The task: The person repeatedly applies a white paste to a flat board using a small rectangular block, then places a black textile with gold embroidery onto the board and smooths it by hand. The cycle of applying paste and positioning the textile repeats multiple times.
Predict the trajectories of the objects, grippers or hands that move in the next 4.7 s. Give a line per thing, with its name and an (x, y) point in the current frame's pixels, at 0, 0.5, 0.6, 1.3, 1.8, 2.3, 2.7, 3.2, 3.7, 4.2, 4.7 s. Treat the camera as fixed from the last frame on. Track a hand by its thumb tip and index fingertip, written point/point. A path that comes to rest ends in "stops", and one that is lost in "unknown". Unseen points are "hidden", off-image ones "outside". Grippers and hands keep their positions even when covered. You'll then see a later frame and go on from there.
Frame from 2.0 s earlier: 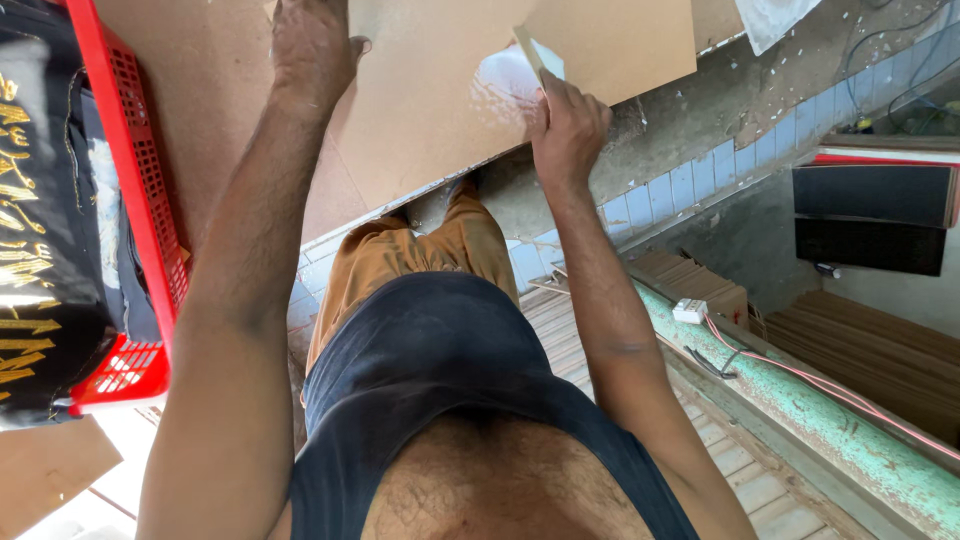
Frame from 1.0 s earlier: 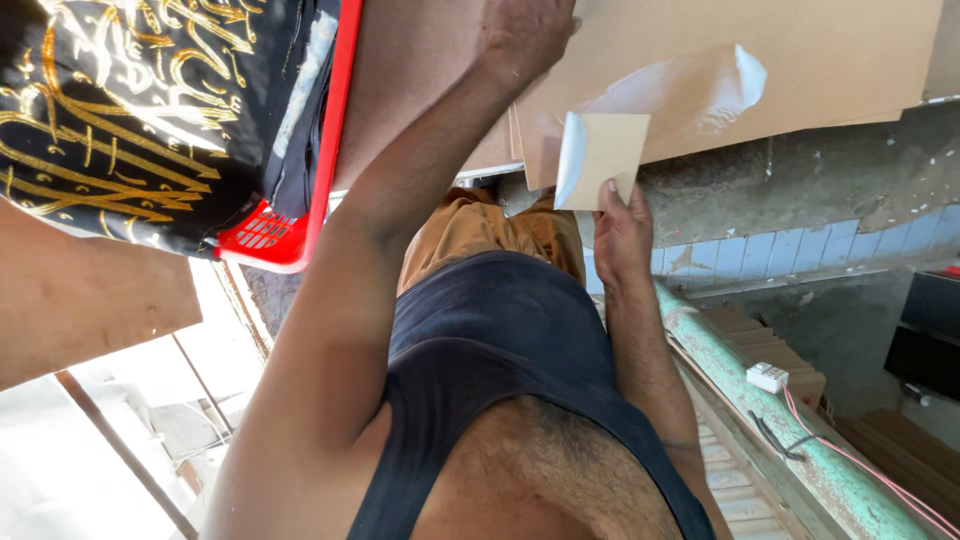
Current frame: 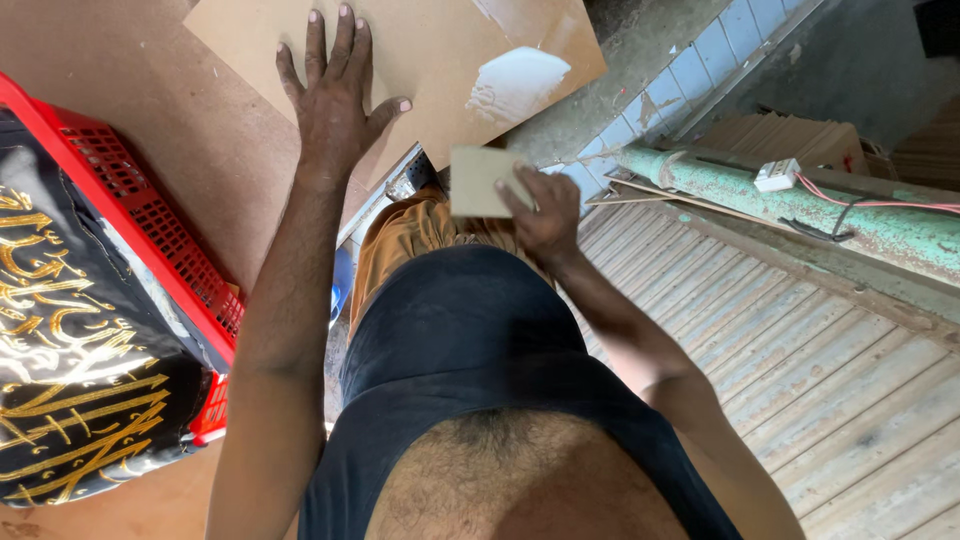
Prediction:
small rectangular spreader block: (485, 181) (437, 147) (491, 47) (630, 91) outside outside (542, 91) (415, 135) (395, 79) (304, 156) hidden
flat brown board: (413, 52) (406, 52) (398, 53) outside (436, 29) (417, 28) (416, 42) (412, 84) (375, 131) (376, 120) (368, 120)
left hand: (413, 107)/(357, 24) (381, 88)/(359, 37) (382, 90)/(362, 39) (463, 168)/(446, 98) (390, 221)/(334, 184) (384, 212)/(319, 197) (379, 206)/(308, 189) (348, 202)/(276, 198) (228, 176)/(227, 181) (229, 178)/(231, 178) (234, 171)/(237, 173)
right hand: (514, 195)/(499, 182) (480, 159)/(473, 154) (507, 72)/(513, 75) (643, 110)/(637, 93) outside outside (568, 100)/(549, 85) (450, 172)/(438, 154) (403, 88)/(411, 85) (312, 149)/(299, 132) unknown

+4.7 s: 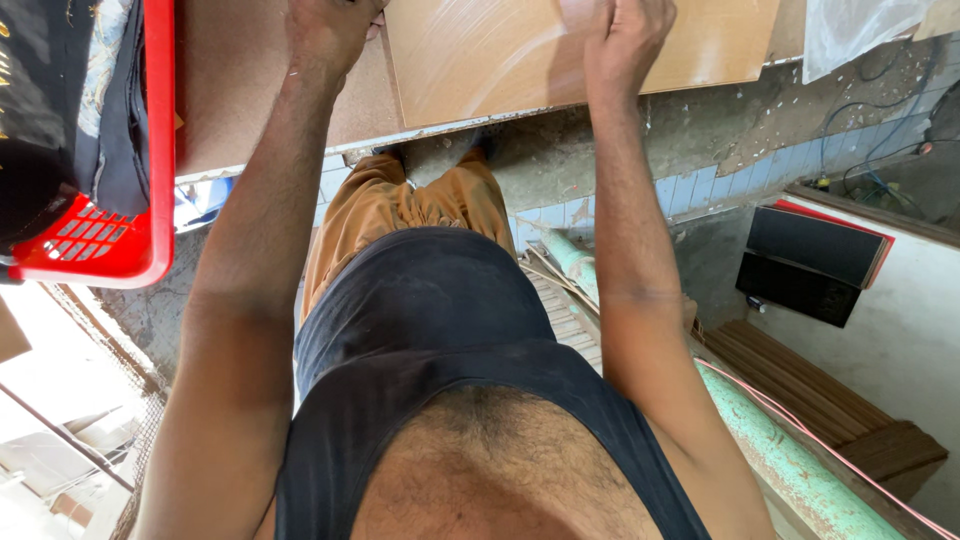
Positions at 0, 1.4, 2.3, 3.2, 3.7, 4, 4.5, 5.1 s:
small rectangular spreader block: hidden (711, 137) (699, 69) (574, 137) (589, 154) (703, 149) (744, 62) (711, 38)
flat brown board: (562, 48) (499, 55) (662, 64) (661, 59) (670, 53) (670, 37) (589, 25) (575, 36)
left hand: outside (350, 69)/(344, 86) (578, 70)/(582, 28) (576, 53)/(602, 11) (558, 58)/(611, 14) (596, 137)/(630, 90) (491, 168)/(462, 77) (462, 130)/(424, 71)

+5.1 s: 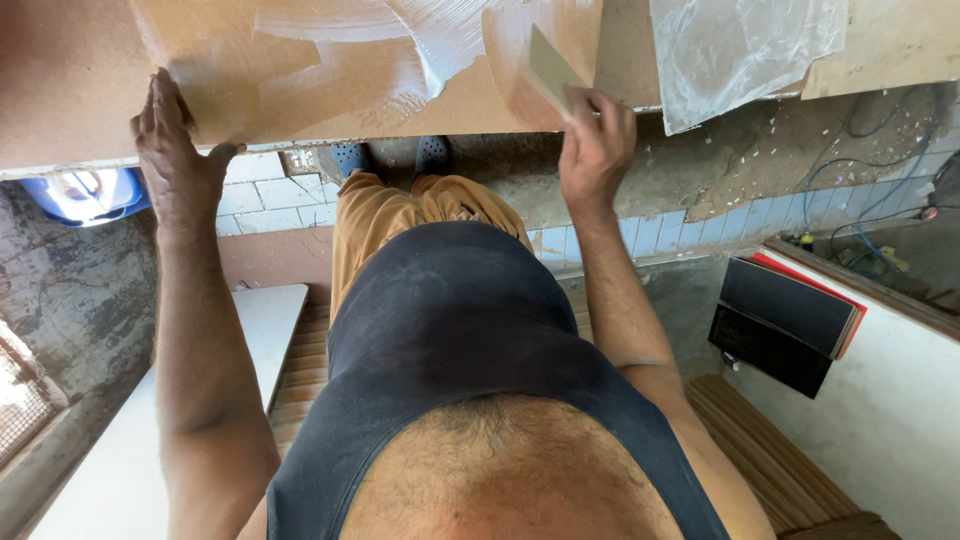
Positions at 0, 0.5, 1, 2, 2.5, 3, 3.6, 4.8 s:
small rectangular spreader block: (554, 72) (488, 92) (406, 40) (471, 64) (804, 84) (766, 97) stops
flat brown board: (375, 57) (368, 61) (361, 64) (369, 46) (403, 15) (389, 25) (297, 53) (366, 14)
left hand: (238, 145)/(157, 80) (231, 136)/(136, 67) (223, 134)/(129, 63) (249, 134)/(154, 50) (241, 151)/(164, 80) (243, 151)/(145, 74) (191, 166)/(46, 80) outside
right hand: (567, 118)/(568, 100) (518, 130)/(512, 108) (452, 64)/(443, 56) (512, 95)/(500, 80) (783, 104)/(775, 98) (563, 130)/(593, 88) (505, 169)/(550, 143) (360, 132)/(373, 124)

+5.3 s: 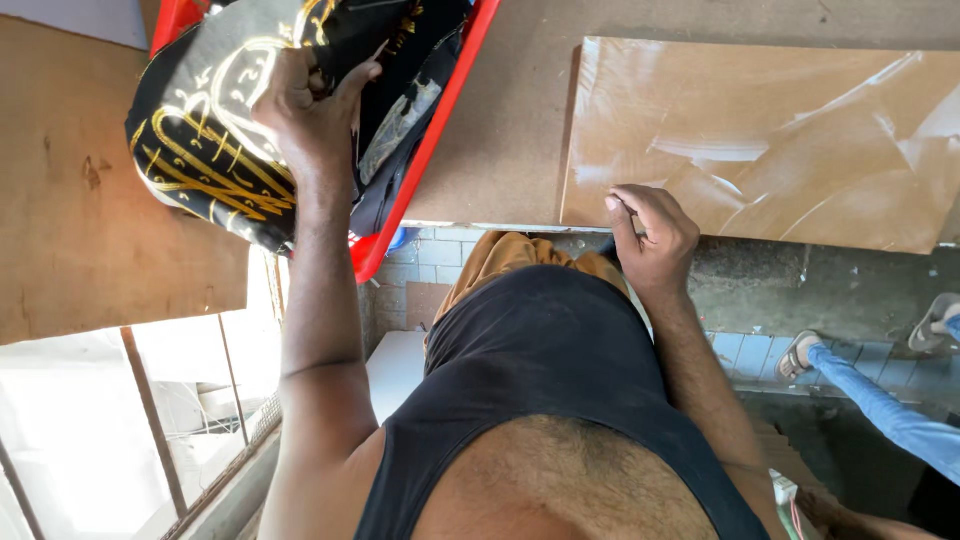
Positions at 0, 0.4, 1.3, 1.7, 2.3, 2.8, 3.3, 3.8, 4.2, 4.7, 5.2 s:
black textile with gold embroidery: (247, 127) (217, 124) (589, 200) (744, 328) (787, 289) (797, 334) (806, 210) (793, 178) (797, 178) (793, 175) (787, 179)
left hand: (366, 61)/(319, 71) (146, 51)/(153, 48) (712, 283)/(735, 202) (633, 217)/(643, 204) (594, 330)/(598, 316) (610, 322)/(609, 310) (621, 119)/(618, 134) (609, 90)/(601, 106) (615, 90)/(604, 112) (613, 118)/(606, 114) (605, 146)/(596, 139)
right hand: (617, 199)/(623, 191) (603, 204)/(609, 198) (804, 212)/(808, 209) outside outside outside outside outside outside outside outside

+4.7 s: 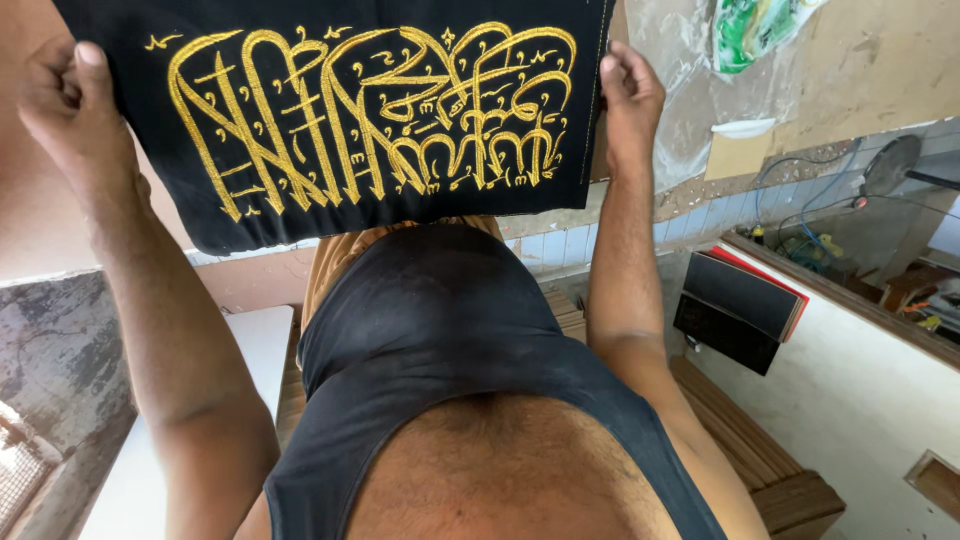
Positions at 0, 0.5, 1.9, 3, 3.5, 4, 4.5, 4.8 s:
black textile with gold embroidery: (367, 117) (362, 131) (334, 94) (357, 121) stops
left hand: (98, 57)/(94, 49) (120, 99)/(109, 89) (235, 77)/(145, 14) unknown
right hand: (605, 61)/(612, 46) (595, 85)/(592, 85) (507, 74)/(566, 7) (458, 58)/(532, 4) (355, 103)/(398, 24) (525, 88)/(581, 37) (529, 126)/(586, 73) (540, 137)/(596, 81)

